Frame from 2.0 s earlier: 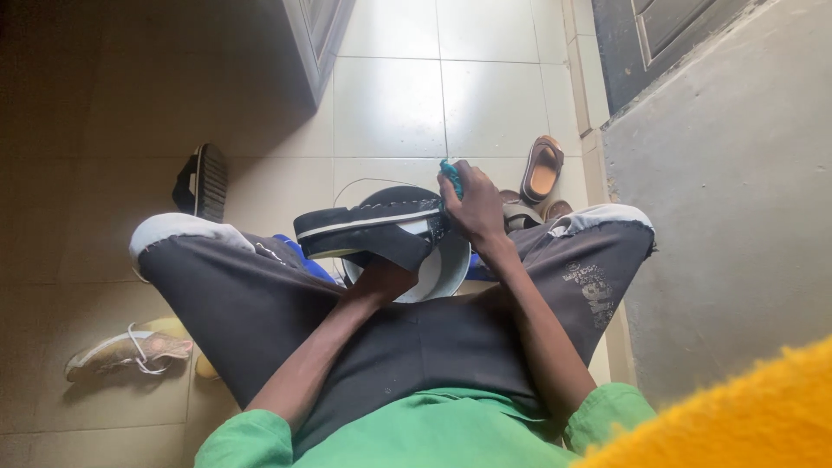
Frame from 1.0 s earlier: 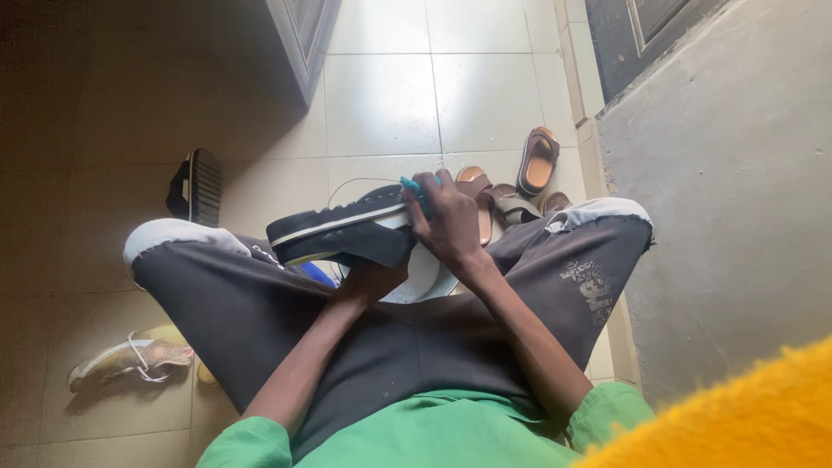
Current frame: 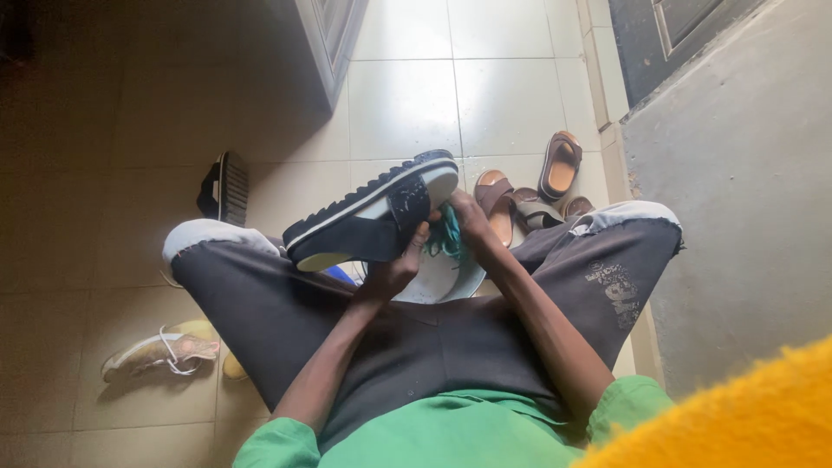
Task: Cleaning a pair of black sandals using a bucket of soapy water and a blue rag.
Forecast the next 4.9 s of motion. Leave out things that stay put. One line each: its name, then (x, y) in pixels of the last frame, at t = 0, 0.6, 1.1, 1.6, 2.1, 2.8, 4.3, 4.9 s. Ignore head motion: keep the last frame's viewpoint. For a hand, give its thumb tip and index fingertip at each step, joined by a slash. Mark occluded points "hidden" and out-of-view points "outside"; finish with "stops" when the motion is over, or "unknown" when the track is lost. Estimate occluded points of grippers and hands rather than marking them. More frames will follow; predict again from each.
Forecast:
black sandal with white-striped ridged sole: (373, 216) (401, 210) (374, 208) (397, 207) (460, 164) (467, 219) (432, 197) (419, 199)
teal-blue rag: (446, 231) (463, 190) (484, 207) (492, 204) (572, 187) (583, 180) (466, 137) (435, 160)
left hand: (424, 227)/(430, 214) (380, 204)/(401, 191) (425, 238)/(426, 220) (434, 230)/(429, 213) (298, 183)/(351, 221) (361, 193)/(432, 217) (416, 216)/(431, 232) (407, 213)/(420, 228)
right hand: (453, 193)/(435, 201) (457, 192)/(461, 182) (463, 209)/(463, 177) (473, 202)/(474, 186) (557, 172)/(559, 149) (572, 189)/(576, 146) (462, 130)/(465, 128) (426, 165)/(430, 163)

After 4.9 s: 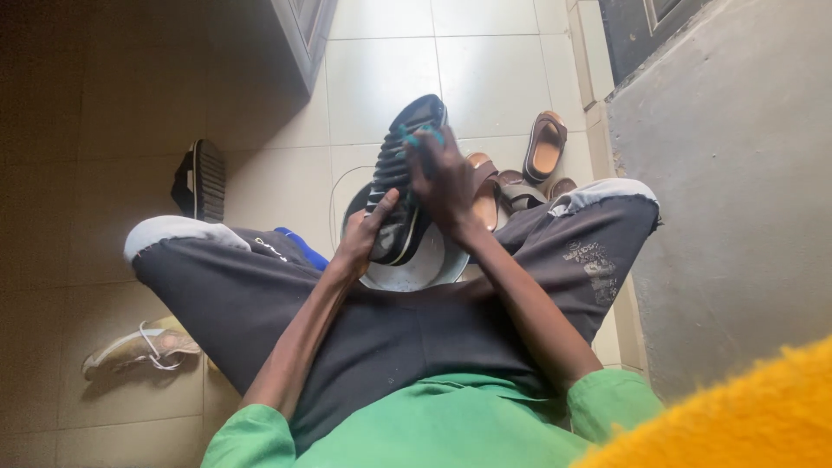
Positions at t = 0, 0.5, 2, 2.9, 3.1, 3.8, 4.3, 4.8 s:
black sandal with white-striped ridged sole: (404, 179) (398, 167) (387, 158) (372, 154) (368, 151) (376, 159) (382, 165) (384, 166)
teal-blue rag: (420, 138) (402, 179) (394, 185) (388, 210) (386, 210) (418, 205) stops
left hand: (392, 194)/(406, 210) (381, 191)/(394, 205) (373, 187)/(386, 191) (357, 182)/(379, 199) (352, 183)/(374, 199) (358, 187)/(381, 193) (368, 195)/(384, 204) (368, 194)/(387, 208)
right hand: (410, 143)/(414, 142) (394, 172)/(402, 172) (384, 187)/(394, 179) (375, 215)/(385, 203) (375, 217)/(383, 205) (400, 203)/(413, 145) (401, 204)/(397, 174) (402, 202)/(400, 168)

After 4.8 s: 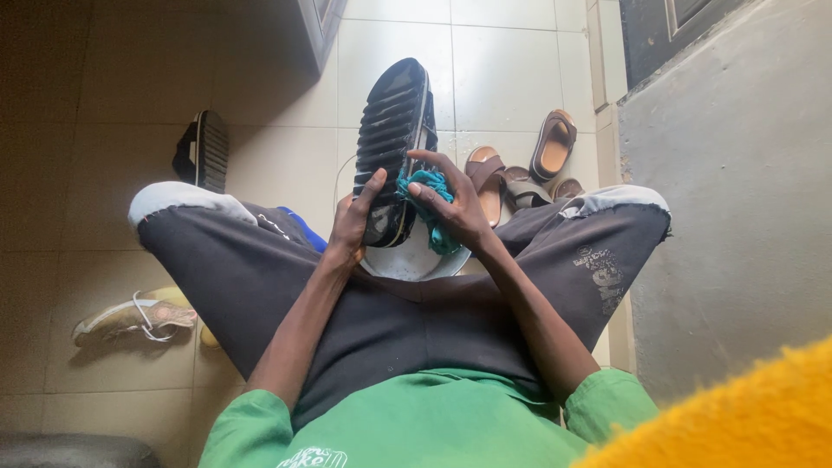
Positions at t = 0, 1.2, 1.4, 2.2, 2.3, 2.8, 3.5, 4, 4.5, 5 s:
black sandal with white-striped ridged sole: (397, 152) (394, 153) (396, 151) (394, 155) (391, 152) (370, 143) (396, 149) (378, 146) (390, 149) (389, 152)
teal-blue rag: (430, 198) (430, 201) (435, 192) (431, 206) (426, 208) (409, 224) (435, 203) (416, 222) (425, 210) (429, 212)
left hand: (379, 179)/(395, 196) (372, 175)/(393, 184) (375, 174)/(396, 185) (372, 174)/(390, 179) (368, 174)/(385, 179) (349, 164)/(370, 167) (374, 172)/(396, 190) (356, 169)/(374, 171) (368, 172)/(383, 175) (371, 174)/(390, 184)
right hand: (414, 189)/(413, 155) (412, 202)/(408, 166) (417, 189)/(422, 139) (414, 209)/(409, 169) (410, 212)/(402, 172) (399, 234)/(383, 190) (417, 205)/(413, 155) (401, 232)/(388, 189) (411, 215)/(402, 167) (415, 216)/(406, 162)

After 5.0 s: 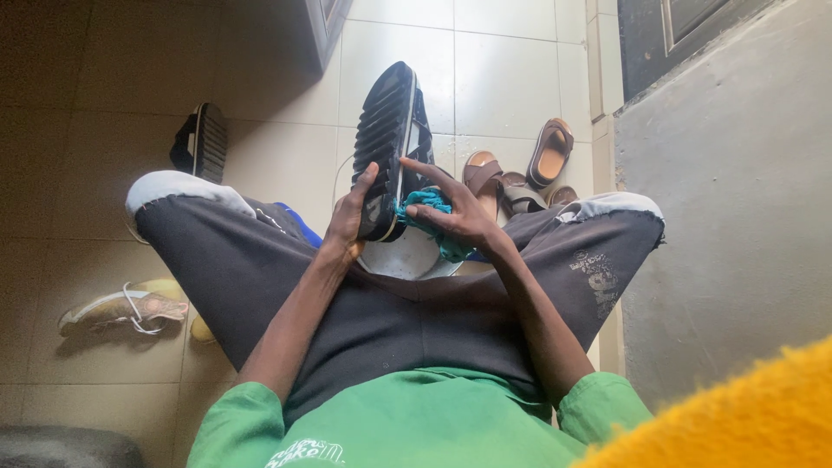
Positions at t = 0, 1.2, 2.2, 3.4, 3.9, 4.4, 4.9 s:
black sandal with white-striped ridged sole: (391, 151) (384, 157) (362, 140) (323, 112) (366, 121) (410, 181) (358, 185)
teal-blue rag: (429, 211) (407, 194) (393, 210) (398, 221) (449, 188) (468, 187) (485, 162)
left hand: (372, 171)/(391, 182) (380, 178)/(390, 188) (353, 163)/(376, 182) (334, 159)/(351, 163) (378, 169)/(390, 178) (424, 215)/(411, 151) (395, 182)/(389, 155)
right hand: (414, 215)/(408, 161) (397, 188)/(407, 176) (378, 208)/(391, 195) (364, 226)/(383, 182) (423, 193)/(438, 152) (448, 207)/(447, 160) (476, 143)/(499, 110)

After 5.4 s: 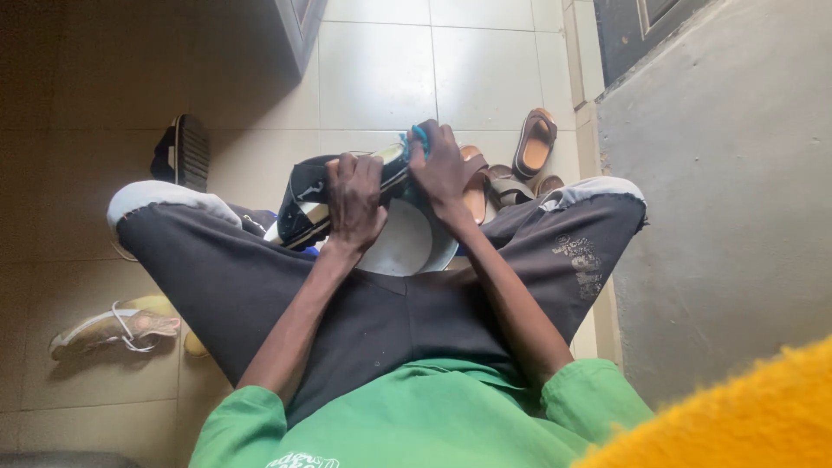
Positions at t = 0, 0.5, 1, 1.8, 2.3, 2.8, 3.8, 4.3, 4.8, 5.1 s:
black sandal with white-striped ridged sole: (343, 195) (343, 199) (353, 197) (365, 197) (361, 194) (390, 188) (388, 190) (388, 158) (379, 151) (378, 155)
teal-blue rag: (417, 139) (421, 139) (432, 141) (433, 157) (420, 170) (433, 170) (411, 175) (454, 183) (429, 209) (422, 212)
left hand: (375, 193)/(382, 169) (375, 197)/(383, 175) (381, 198)/(393, 171) (379, 204)/(391, 177) (406, 205)/(396, 174) (417, 214)/(396, 168) (412, 216)/(397, 175) (408, 201)/(387, 152) (384, 195)/(353, 137) (400, 200)/(373, 150)
right hand: (414, 134)/(419, 131) (420, 130)/(427, 128) (426, 130)/(431, 136) (422, 144)/(431, 153) (413, 152)/(424, 159) (430, 151)/(428, 162) (414, 158)/(416, 159) (466, 139)/(459, 157) (435, 152)/(407, 161) (425, 154)/(397, 167)

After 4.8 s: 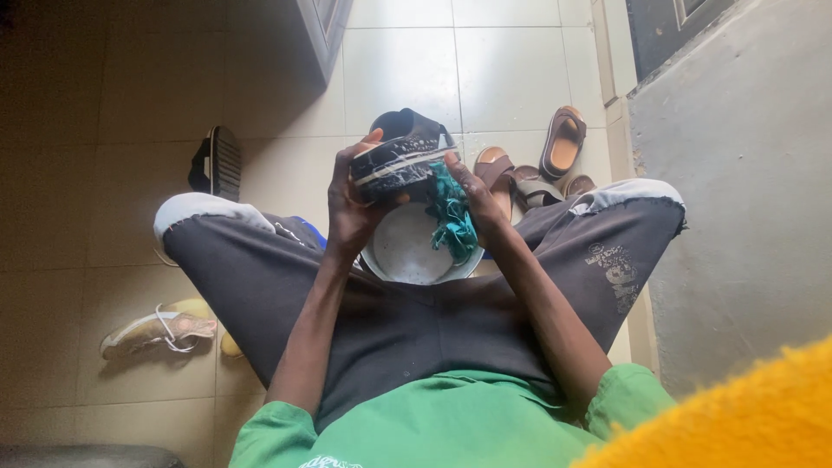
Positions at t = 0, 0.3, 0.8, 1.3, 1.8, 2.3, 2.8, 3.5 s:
black sandal with white-striped ridged sole: (400, 159) (400, 163) (366, 178) (365, 198) (368, 200) (361, 203) (358, 196) (368, 172)
teal-blue rag: (451, 214) (444, 218) (479, 181) (460, 160) (443, 155) (439, 163) (429, 174) (439, 155)
left hand: (406, 202)/(375, 146) (422, 207)/(395, 158) (408, 193)/(385, 156) (405, 202)/(400, 165) (405, 213)/(407, 176) (401, 211)/(404, 174) (405, 202)/(400, 170) (404, 199)/(400, 163)
right hand: (456, 158)/(429, 167) (446, 160)/(418, 174) (515, 138)/(487, 142) (501, 144)/(490, 123) (427, 156)/(439, 153) (424, 160)/(440, 155) (413, 177)/(429, 160) (425, 157)/(438, 143)

